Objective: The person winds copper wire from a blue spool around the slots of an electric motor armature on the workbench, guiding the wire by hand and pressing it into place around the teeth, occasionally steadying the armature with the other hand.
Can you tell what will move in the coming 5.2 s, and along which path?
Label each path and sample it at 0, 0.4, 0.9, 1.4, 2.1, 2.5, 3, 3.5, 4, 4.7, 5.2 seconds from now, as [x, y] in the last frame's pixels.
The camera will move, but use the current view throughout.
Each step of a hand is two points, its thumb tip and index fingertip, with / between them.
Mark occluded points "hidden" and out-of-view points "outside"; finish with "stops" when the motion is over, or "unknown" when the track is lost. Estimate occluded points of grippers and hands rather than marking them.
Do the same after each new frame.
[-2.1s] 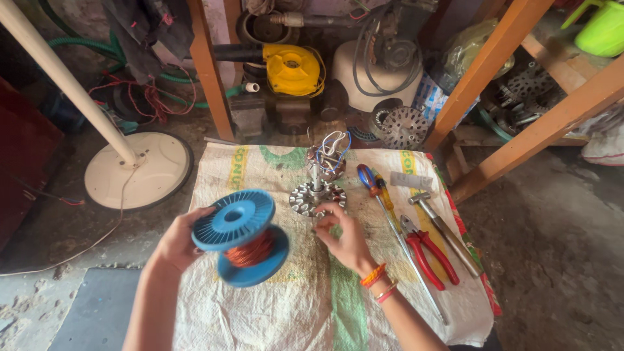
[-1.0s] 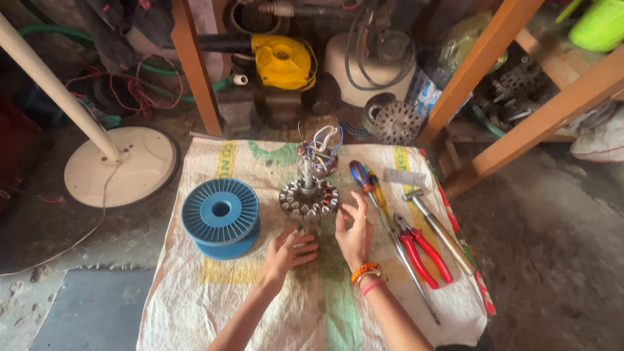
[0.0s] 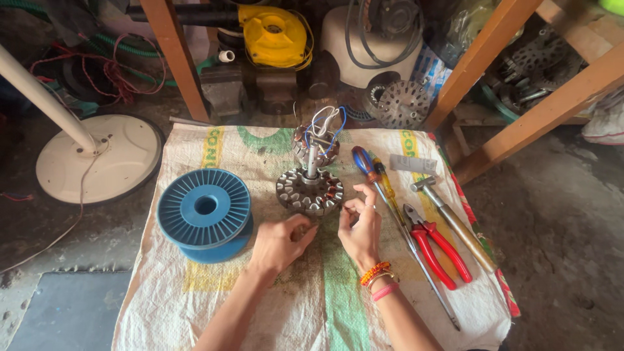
thin copper wire strand: [343, 208] [342, 209] [333, 207] [325, 206] [333, 217] [327, 215] [341, 209] [327, 214] [324, 208] [323, 219] [344, 216]
left hand: [313, 227]/[307, 225] [310, 220]/[318, 193] [313, 224]/[309, 190] [317, 223]/[307, 189] [309, 223]/[309, 195] [308, 219]/[306, 195] [307, 220]/[306, 196] [301, 221]/[307, 199] stops
right hand: [345, 211]/[356, 186] [347, 210]/[356, 199] [338, 208]/[354, 191] [330, 209]/[337, 196] [337, 217]/[357, 191] [327, 216]/[346, 184] [344, 211]/[366, 180] [332, 214]/[355, 184] [329, 210]/[341, 190] [323, 223]/[338, 198] [350, 212]/[366, 189]

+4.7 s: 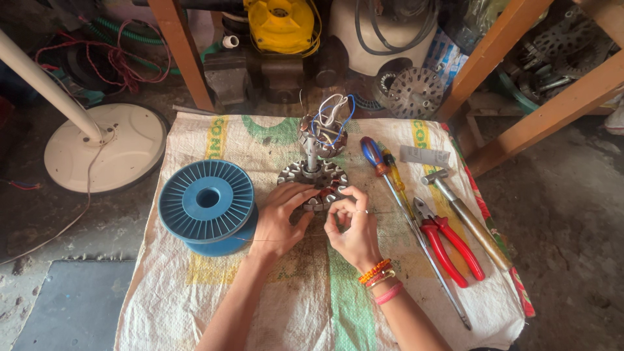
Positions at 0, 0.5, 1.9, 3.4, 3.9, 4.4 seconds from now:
thin copper wire strand: [330, 212] [351, 208] [362, 195] [389, 191] [338, 198] [331, 210]
right hand: [329, 216]/[345, 190] [357, 205]/[374, 181] [366, 195]/[383, 185] [390, 191]/[423, 187] [340, 200]/[359, 167] [332, 207]/[345, 177]

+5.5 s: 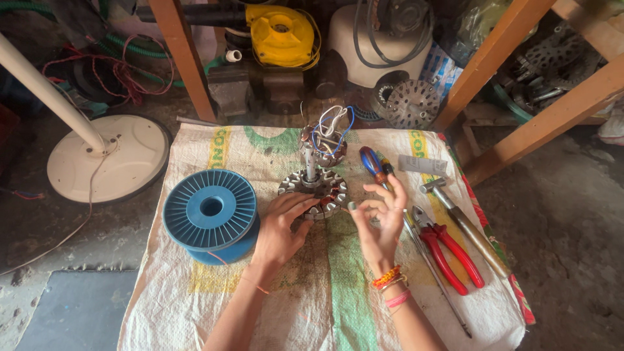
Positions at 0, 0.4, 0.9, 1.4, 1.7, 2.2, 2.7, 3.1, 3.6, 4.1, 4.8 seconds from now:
thin copper wire strand: [351, 207] [334, 211] [335, 216] [369, 202] [387, 200] [346, 206] [354, 205] [328, 229] [333, 246] [373, 204] [339, 215]
right hand: [358, 205]/[390, 177] [339, 215]/[348, 188] [338, 216]/[346, 198] [372, 203]/[389, 193] [388, 201]/[411, 195] [349, 208]/[363, 187] [359, 205]/[367, 190] [332, 230]/[331, 212] [338, 243]/[340, 221] [384, 201]/[390, 189] [342, 216]/[348, 200]

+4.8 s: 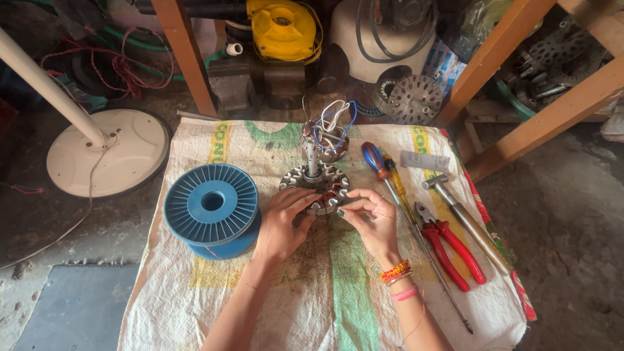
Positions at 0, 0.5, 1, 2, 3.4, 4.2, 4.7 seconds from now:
thin copper wire strand: [339, 211] [359, 201] [342, 232] [324, 213] [332, 216] [366, 204] [360, 201]
right hand: [343, 212]/[349, 196] [360, 202]/[374, 189] [345, 232]/[344, 209] [328, 218]/[324, 211] [335, 219]/[336, 219] [368, 205]/[367, 203] [361, 201]/[368, 185]

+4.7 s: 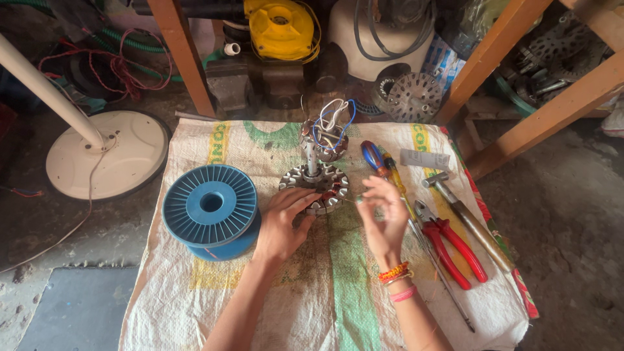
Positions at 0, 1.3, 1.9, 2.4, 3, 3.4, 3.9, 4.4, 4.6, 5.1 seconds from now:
thin copper wire strand: [360, 200] [330, 216] [366, 196] [363, 196] [339, 204] [332, 217] [379, 195] [392, 191] [391, 191] [346, 201]
right hand: [361, 200]/[368, 184] [333, 218]/[338, 209] [370, 197]/[381, 190] [366, 195]/[390, 175] [343, 204]/[360, 170] [337, 213]/[344, 181] [380, 193]/[389, 178] [395, 188]/[395, 176] [393, 189]/[394, 174] [349, 202]/[351, 184]

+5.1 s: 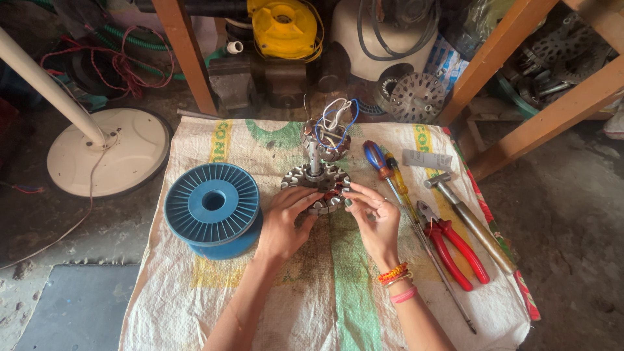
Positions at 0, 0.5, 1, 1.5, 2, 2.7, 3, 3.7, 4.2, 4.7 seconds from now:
thin copper wire strand: [347, 201] [336, 211] [364, 198] [358, 197] [354, 203] [334, 234] [351, 220] [369, 194] [349, 205] [351, 204]
right hand: [351, 202]/[353, 184] [340, 213]/[335, 206] [366, 198]/[362, 193] [360, 198]/[362, 188] [357, 204]/[361, 198] [339, 232]/[347, 224] [350, 220]/[355, 213] [372, 197]/[381, 184] [353, 205]/[354, 198] [358, 205]/[358, 201]

